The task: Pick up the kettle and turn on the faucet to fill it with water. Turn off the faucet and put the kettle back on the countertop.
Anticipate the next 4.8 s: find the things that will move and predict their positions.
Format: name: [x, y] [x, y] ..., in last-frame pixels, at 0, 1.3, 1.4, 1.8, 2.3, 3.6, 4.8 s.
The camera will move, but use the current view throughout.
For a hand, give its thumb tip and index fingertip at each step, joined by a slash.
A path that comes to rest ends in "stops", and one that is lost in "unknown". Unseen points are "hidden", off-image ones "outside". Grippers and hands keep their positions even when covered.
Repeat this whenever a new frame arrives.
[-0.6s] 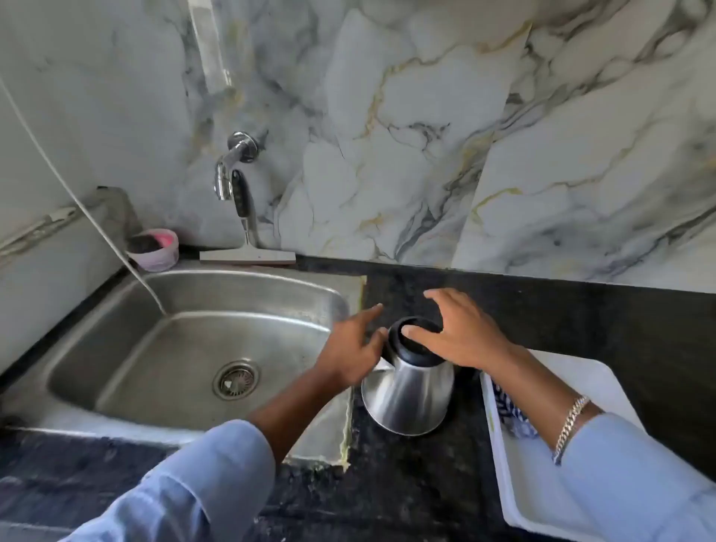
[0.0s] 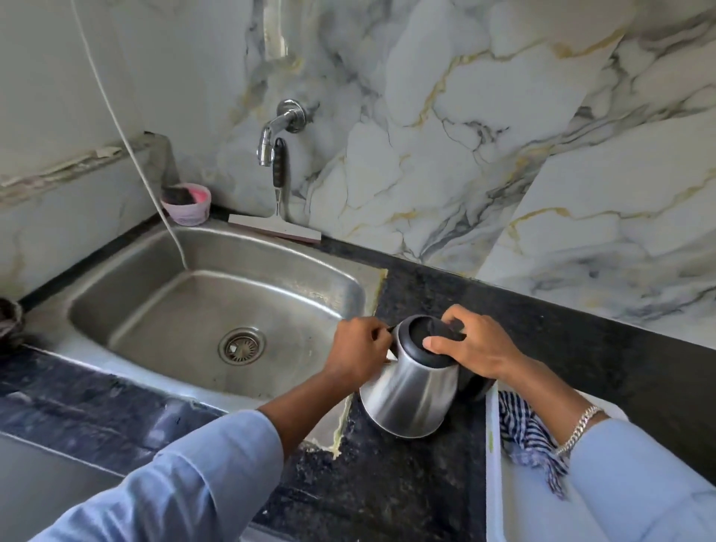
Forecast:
steel kettle with black lid and handle: [412, 378] [273, 220] [276, 218] [268, 212] [261, 206] [267, 208] [422, 381]
chrome faucet handle: [264, 150] [237, 130] [241, 133] [246, 137] [249, 138] [253, 136] [265, 155]
left hand: [379, 335]/[386, 350] [257, 154]/[269, 157] [258, 154]/[269, 158] [258, 154]/[266, 157] [257, 157]/[267, 159] [270, 152]/[255, 151] [381, 330]/[412, 328]
right hand: [423, 340]/[442, 334] [295, 184]/[317, 211] [298, 182]/[319, 209] [293, 170]/[311, 202] [287, 162]/[307, 195] [298, 164]/[315, 198] [477, 338]/[491, 343]

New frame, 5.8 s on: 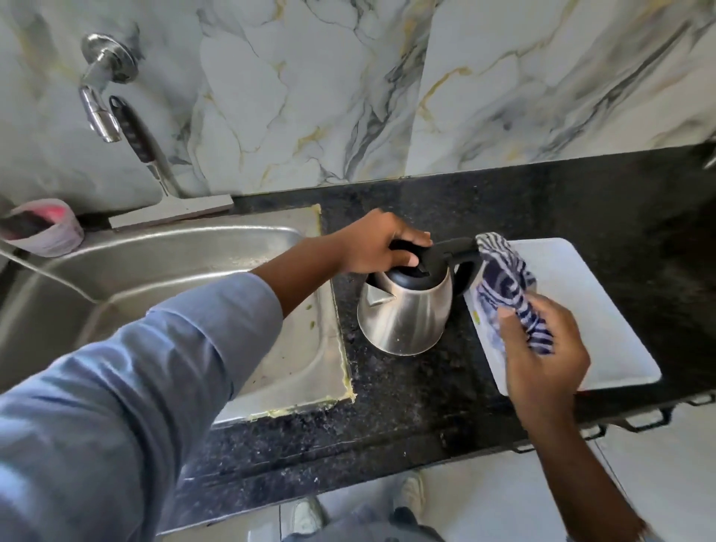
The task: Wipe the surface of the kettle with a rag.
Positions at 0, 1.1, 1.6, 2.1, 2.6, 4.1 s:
steel kettle with black lid and handle: [407, 302] [403, 289] [405, 288] [403, 276] [407, 297] [398, 300]
blue and white striped rag: [509, 293] [380, 338] [379, 341] [363, 333] [354, 305] [526, 292]
left hand: [413, 260]/[427, 239] [408, 254]/[424, 234] [407, 253]/[422, 236] [372, 348]/[355, 304] [359, 303]/[350, 271] [518, 303]/[504, 289]
right hand: [510, 310]/[522, 297] [386, 302]/[448, 315] [390, 303]/[440, 320] [400, 282]/[386, 298] [424, 234]/[414, 235] [540, 290]/[540, 298]

